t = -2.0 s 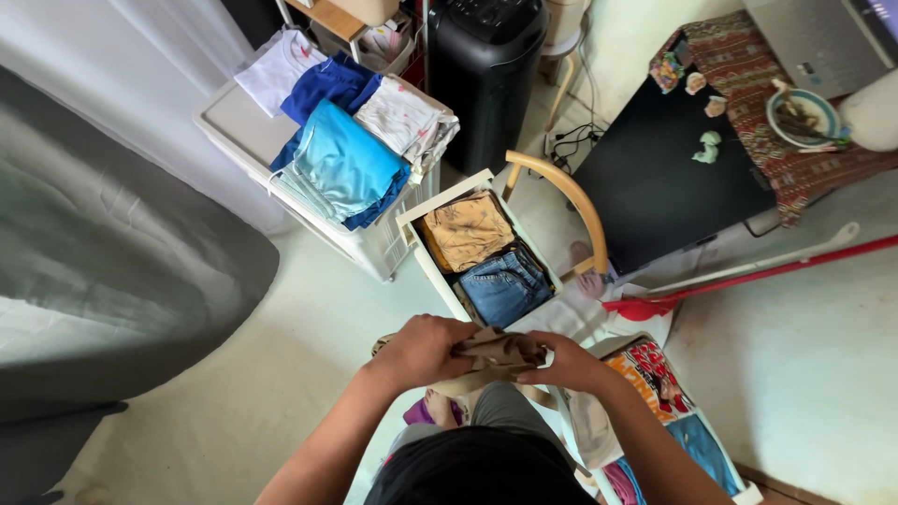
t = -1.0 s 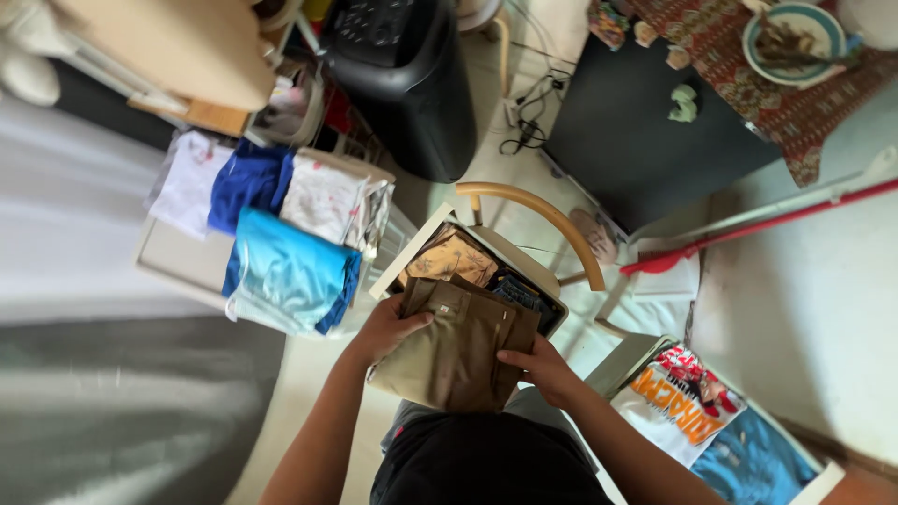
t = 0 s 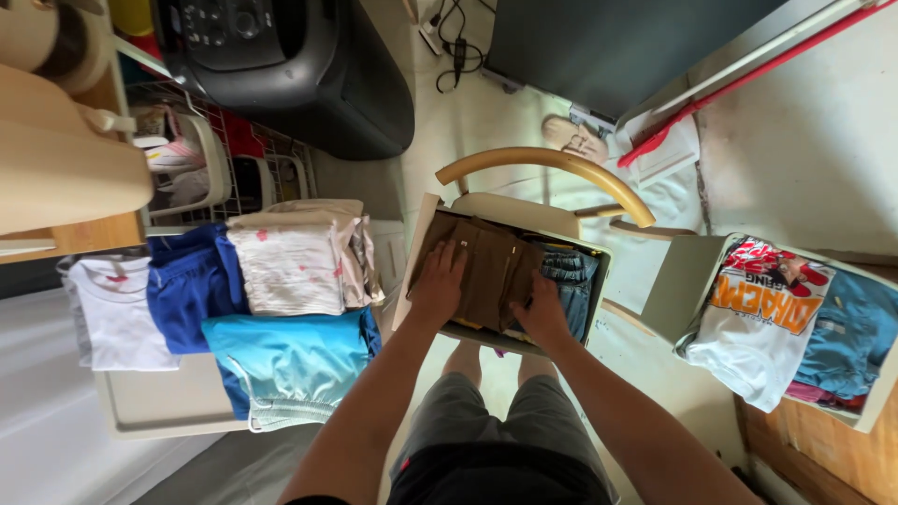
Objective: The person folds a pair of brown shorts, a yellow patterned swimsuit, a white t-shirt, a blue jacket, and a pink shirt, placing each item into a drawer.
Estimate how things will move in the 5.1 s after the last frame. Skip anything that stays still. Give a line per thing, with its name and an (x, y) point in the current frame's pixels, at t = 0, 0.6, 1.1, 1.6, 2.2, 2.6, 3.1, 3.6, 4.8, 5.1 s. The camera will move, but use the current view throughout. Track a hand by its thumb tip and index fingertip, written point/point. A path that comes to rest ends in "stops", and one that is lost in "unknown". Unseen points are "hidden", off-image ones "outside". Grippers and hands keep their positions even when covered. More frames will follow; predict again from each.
left hand: (451, 277)/(458, 248) (448, 287)/(452, 247) (466, 301)/(440, 271) (458, 334)/(432, 300) outside/(413, 486) outside outside outside outside outside
right hand: (513, 304)/(536, 270) (484, 315)/(503, 257) (484, 328)/(506, 291) (494, 340)/(508, 298) (552, 388)/(528, 361) (462, 479)/(435, 478) outside outside outside outside

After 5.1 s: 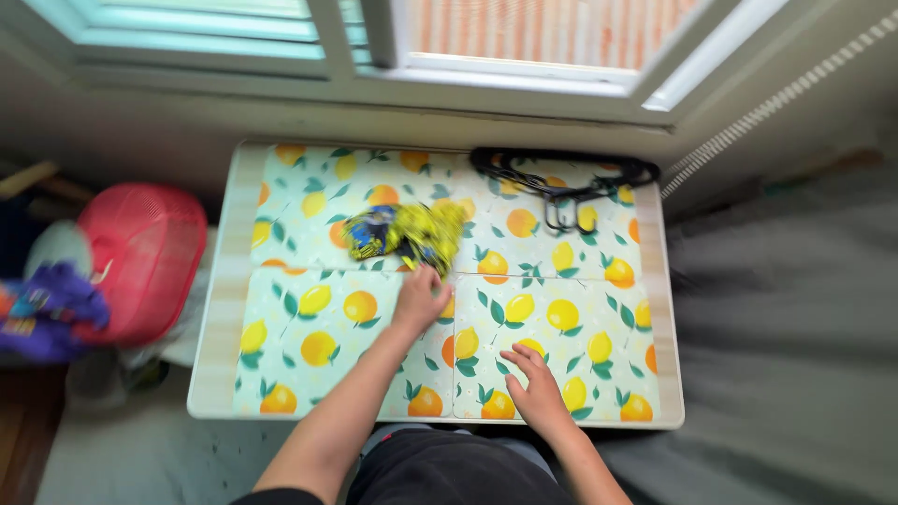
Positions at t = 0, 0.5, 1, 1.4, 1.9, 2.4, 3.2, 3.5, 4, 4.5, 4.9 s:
yellow Batman-print shorts: (407, 234) (490, 497) outside outside outside outside outside outside outside outside outside
left hand: (449, 287)/(435, 287) (467, 498)/(461, 490) outside outside outside outside outside outside outside outside outside
right hand: (511, 380)/(503, 357) (522, 455)/(508, 436) outside outside outside outside outside outside outside outside outside

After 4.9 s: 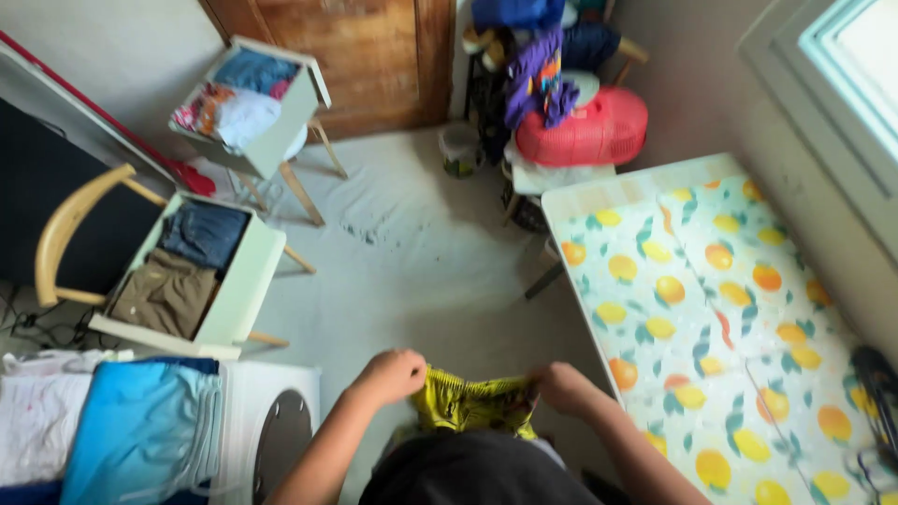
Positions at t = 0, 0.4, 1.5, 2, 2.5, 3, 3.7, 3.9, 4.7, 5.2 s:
yellow Batman-print shorts: (474, 403) (532, 322) (780, 387) (757, 363) (728, 374) (734, 371) (818, 392) (818, 391) (785, 398) (793, 393)
left hand: (418, 372)/(419, 374) (476, 297)/(483, 268) (856, 301)/(858, 282) (675, 306)/(686, 294) (643, 305)/(637, 291) (655, 314)/(650, 302) (750, 378)/(760, 365) (775, 436)/(787, 429) (739, 409)/(761, 407) (751, 380)/(779, 363)
right hand: (542, 382)/(531, 375) (618, 350)/(614, 336) outside (731, 459)/(735, 454) (788, 342)/(795, 331) (800, 317)/(796, 310) (861, 343)/(858, 331) (890, 374)/(886, 361) (809, 403)/(830, 394) (785, 393)/(838, 396)

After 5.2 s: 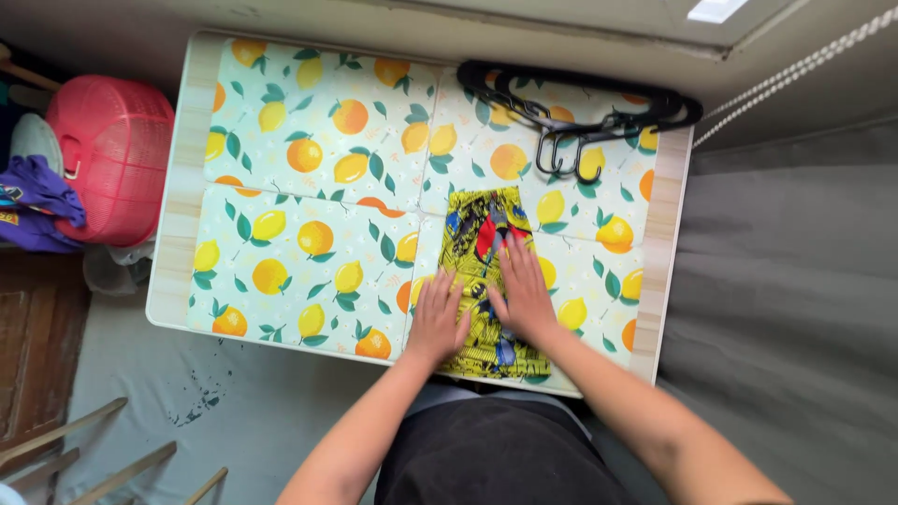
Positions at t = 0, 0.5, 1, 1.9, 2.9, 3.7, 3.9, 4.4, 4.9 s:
yellow Batman-print shorts: (490, 283) (486, 278) (485, 281) (488, 262) (490, 252) (483, 270) (486, 277) (477, 280) (476, 287)
left hand: (467, 313)/(459, 281) (478, 252)/(471, 216) (478, 263)/(470, 228) (475, 325)/(466, 283) (470, 169)/(465, 157) (462, 311)/(470, 295) (473, 330)/(471, 307) (471, 273)/(457, 240) (472, 283)/(453, 247)
right hand: (488, 289)/(504, 245) (483, 245)/(498, 205) (490, 269)/(501, 232) (493, 332)/(504, 290) (515, 167)/(513, 156) (521, 315)/(508, 295) (506, 330)/(505, 307) (475, 281)/(493, 242) (476, 289)/(501, 249)

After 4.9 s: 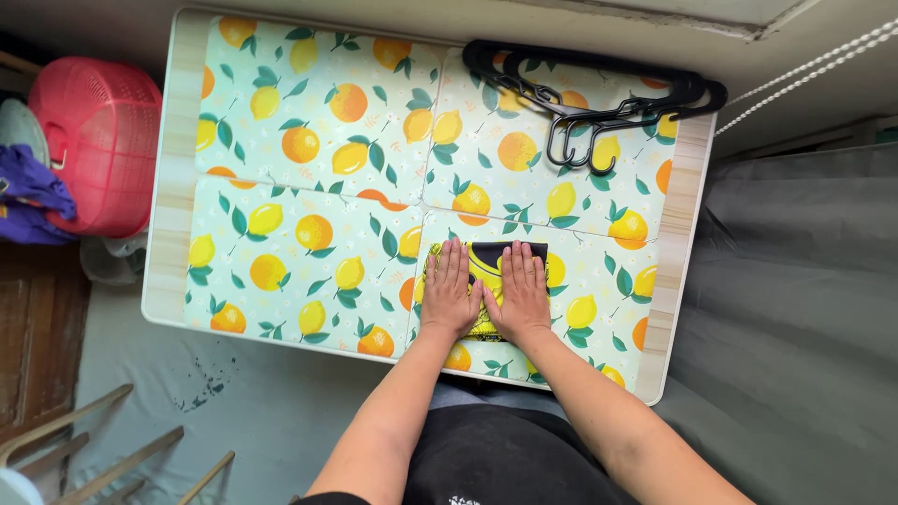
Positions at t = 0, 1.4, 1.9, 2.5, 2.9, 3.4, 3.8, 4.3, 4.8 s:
yellow Batman-print shorts: (484, 288) (504, 277) (474, 321) (332, 460) outside outside outside outside outside
left hand: (480, 283)/(461, 247) (462, 254)/(452, 253) (424, 345)/(424, 329) outside outside outside outside outside outside
right hand: (485, 289)/(511, 248) (561, 254)/(570, 248) (524, 310)/(512, 294) (329, 428)/(326, 426) outside outside outside outside outside

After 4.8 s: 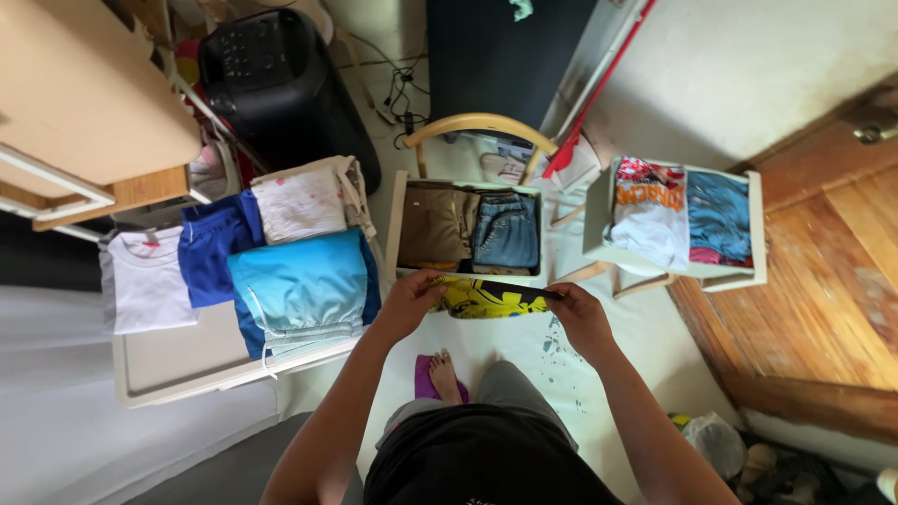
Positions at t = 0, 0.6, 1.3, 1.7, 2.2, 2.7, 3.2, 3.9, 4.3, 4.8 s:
yellow Batman-print shorts: (491, 297) (475, 248) (466, 242) (446, 225) (446, 225) (446, 225) hidden hidden hidden hidden
left hand: (443, 290)/(445, 279) (429, 245)/(430, 240) (422, 232)/(422, 228) (412, 205)/(408, 198) (441, 352)/(443, 352) (414, 447)/(414, 443) outside outside outside outside
right hand: (549, 302)/(545, 294) (526, 239)/(520, 233) (508, 226)/(503, 220) (497, 212)/(504, 199) (516, 276)/(513, 269) (416, 336)/(407, 338) outside outside outside outside

